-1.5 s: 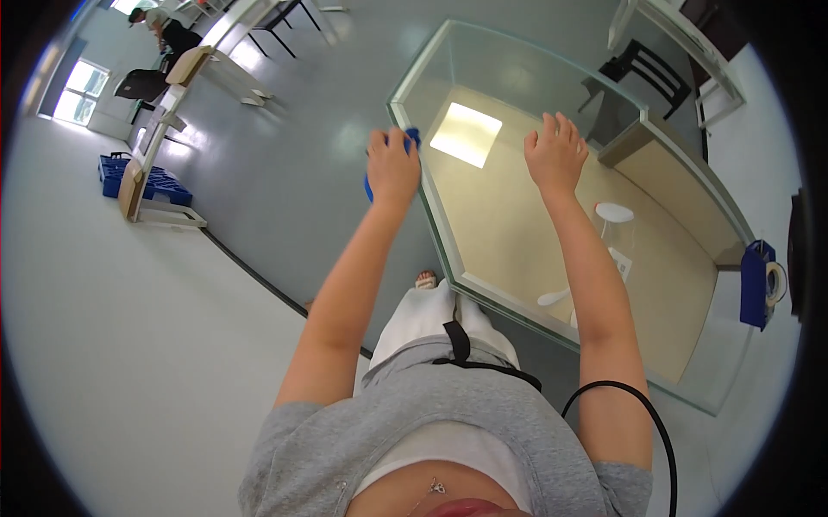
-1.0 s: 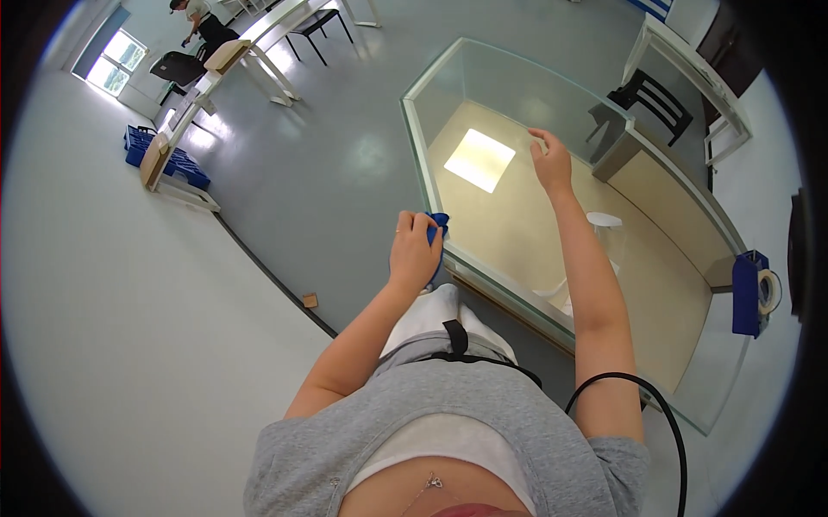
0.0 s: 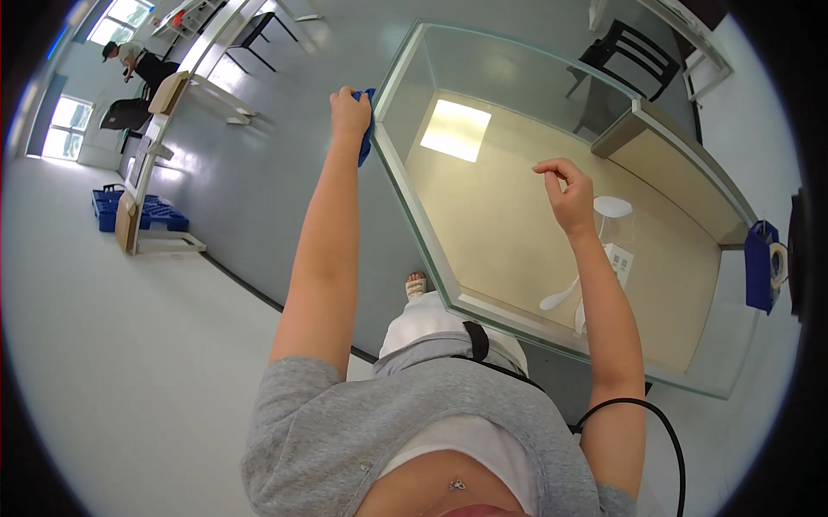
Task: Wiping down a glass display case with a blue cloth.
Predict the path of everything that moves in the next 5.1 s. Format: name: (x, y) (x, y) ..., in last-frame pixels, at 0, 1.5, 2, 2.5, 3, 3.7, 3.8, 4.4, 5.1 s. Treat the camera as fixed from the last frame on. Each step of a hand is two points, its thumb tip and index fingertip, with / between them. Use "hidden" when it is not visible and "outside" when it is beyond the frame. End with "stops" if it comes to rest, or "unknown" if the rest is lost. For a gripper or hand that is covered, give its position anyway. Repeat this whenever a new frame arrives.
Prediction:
blue cleaning cloth: (365, 124) (415, 35) (396, 92) (372, 148) (373, 145) (397, 65) (405, 49) (395, 79) (396, 204)
left hand: (364, 95)/(354, 94) (426, 23)/(422, 18) (406, 66)/(403, 63) (376, 122)/(370, 118) (378, 114)/(374, 108) (402, 40)/(400, 40) (410, 29)/(408, 29) (400, 56)/(396, 54) (392, 167)/(383, 163)
right hand: (549, 172)/(539, 170) (567, 188)/(565, 176) (569, 182)/(568, 172) (556, 170)/(555, 160) (548, 170)/(545, 161) (548, 184)/(545, 171) (552, 186)/(549, 173) (554, 178)/(552, 167) (539, 161)/(538, 151)

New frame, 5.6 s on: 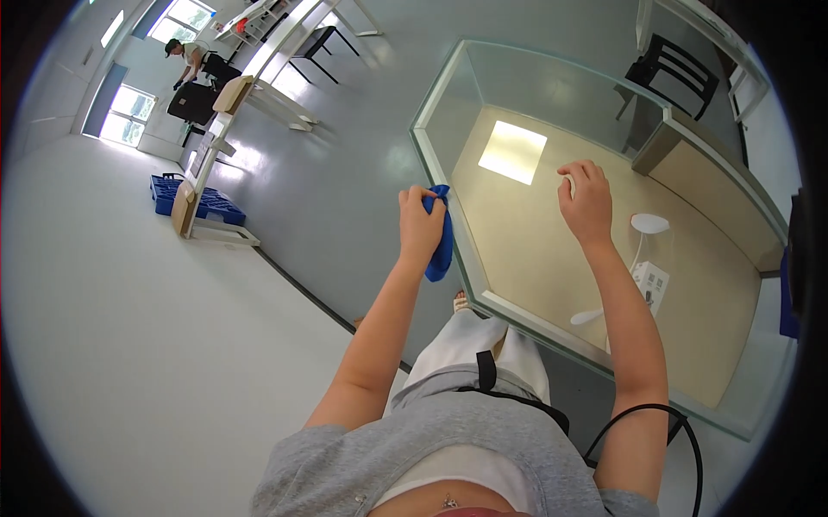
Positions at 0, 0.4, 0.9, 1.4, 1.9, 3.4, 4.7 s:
blue cleaning cloth: (441, 233) (407, 156) (424, 179) (460, 292) (433, 235) (464, 338) (647, 149)
left hand: (438, 201)/(428, 197) (401, 126)/(394, 124) (421, 149)/(415, 145) (461, 265)/(454, 260) (433, 204)/(421, 196) (473, 310)/(461, 304) (358, 516)/(356, 471)
right hand: (568, 181)/(565, 174) (568, 178)/(565, 175) (571, 177)/(568, 174) (563, 173)/(559, 166) (566, 176)/(563, 172) (567, 174)/(564, 165) (633, 150)/(644, 132)

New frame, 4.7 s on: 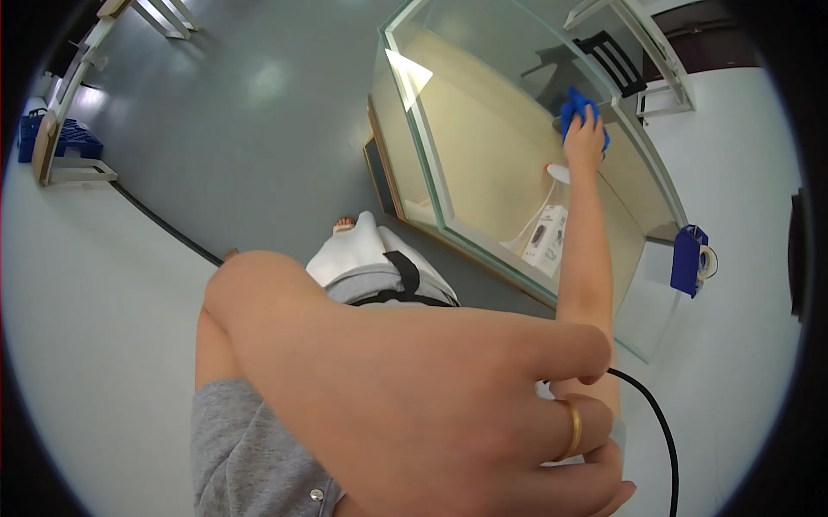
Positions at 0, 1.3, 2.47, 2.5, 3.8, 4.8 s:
blue cleaning cloth: (581, 116) (459, 61) (558, 89) (558, 84) (506, 90) (461, 172)
left hand: (592, 473)/(589, 437) (415, 81)/(413, 50) (441, 83)/(410, 47) (442, 85)/(412, 49) (450, 92)/(430, 52) (379, 44)/(355, 15)
right hand: (569, 114)/(581, 103) (448, 75)/(456, 57) (541, 100)/(549, 84) (544, 93)/(551, 80) (490, 106)/(494, 76) (452, 205)/(442, 169)

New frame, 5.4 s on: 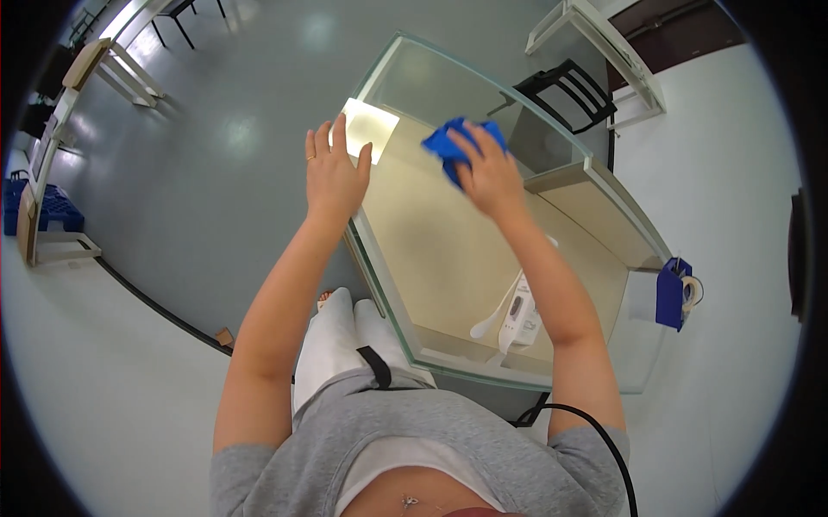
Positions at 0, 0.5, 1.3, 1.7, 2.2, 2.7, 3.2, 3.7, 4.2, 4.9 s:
blue cleaning cloth: (463, 147) (453, 175) (607, 231) (451, 109) (495, 301) (557, 171) (563, 202) (566, 189) (566, 221) (563, 208)
left hand: (366, 146)/(339, 116) (367, 137)/(342, 108) (386, 146)/(371, 113) (369, 132)/(361, 100) (362, 125)/(337, 92) (369, 136)/(348, 108) (374, 130)/(354, 105) (379, 132)/(358, 109) (378, 133)/(356, 110) (375, 138)/(356, 114)
right hand: (460, 166)/(456, 135) (441, 196)/(442, 163) (599, 216)/(610, 212) (424, 110)/(438, 92) (470, 321)/(480, 294) (545, 171)/(551, 158) (551, 209)/(553, 193) (550, 189)/(554, 174) (549, 225)/(553, 207) (550, 212)/(553, 192)

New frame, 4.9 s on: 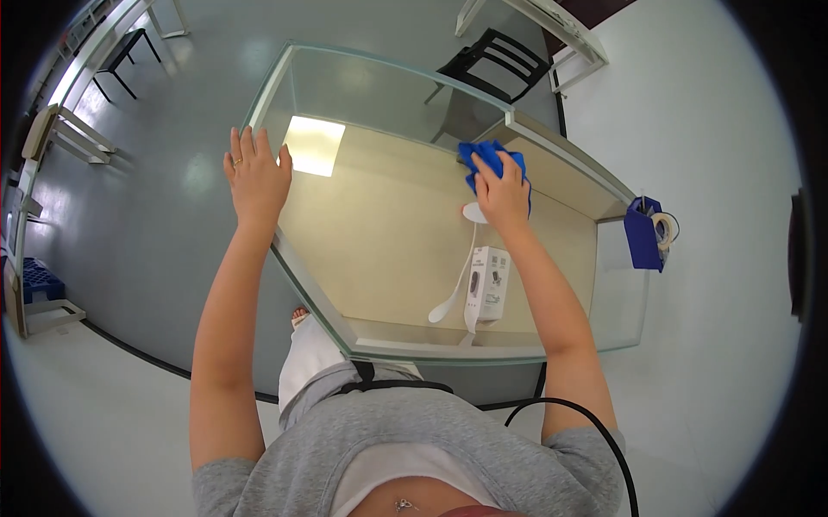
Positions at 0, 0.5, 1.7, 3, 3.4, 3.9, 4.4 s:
blue cleaning cloth: (492, 171) (388, 83) (381, 66) (560, 287) (370, 302) (575, 318) (335, 232)
left hand: (281, 149)/(260, 131) (278, 150)/(262, 128) (270, 149)/(246, 127) (295, 146)/(275, 116) (289, 149)/(271, 122) (276, 146)/(256, 119) (268, 143)/(250, 118)
right hand: (478, 178)/(477, 158) (365, 87)/(370, 71) (360, 72)/(362, 54) (545, 273)/(557, 262) (344, 324)/(345, 298) (569, 292)/(579, 289) (307, 256)/(304, 234)

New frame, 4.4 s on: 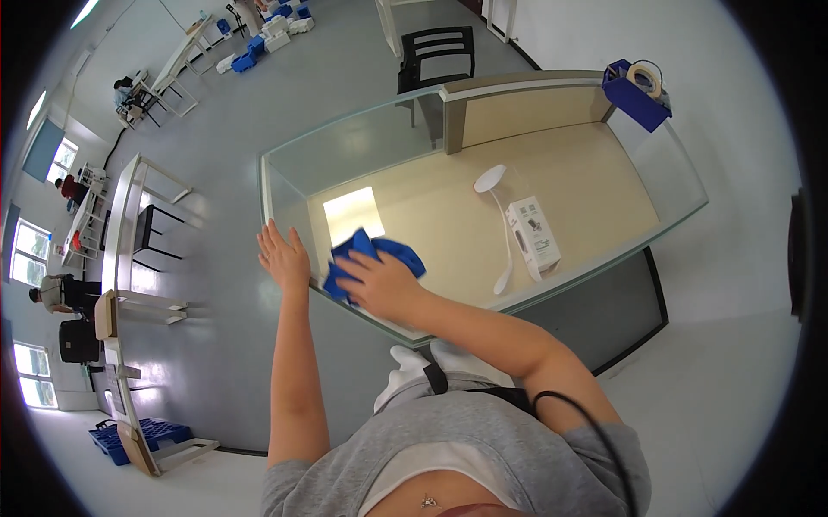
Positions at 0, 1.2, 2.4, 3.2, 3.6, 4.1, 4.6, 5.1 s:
blue cleaning cloth: (371, 262) (494, 223) (325, 246) (553, 224) (441, 305) (661, 205) (698, 188) (698, 194)
left hand: (291, 229)/(270, 220) (299, 235)/(269, 226) (279, 262)/(253, 263) (378, 250)/(353, 225) (363, 257)/(341, 231) (370, 281)/(337, 260) (436, 283)/(408, 257) (444, 280)/(420, 253)
right hand: (360, 292)/(348, 276) (488, 246)/(472, 224) (325, 280)/(307, 274) (532, 225)/(535, 206) (427, 327)/(418, 303) (653, 205)/(658, 192) (696, 183)/(700, 183) (691, 185)/(694, 180)

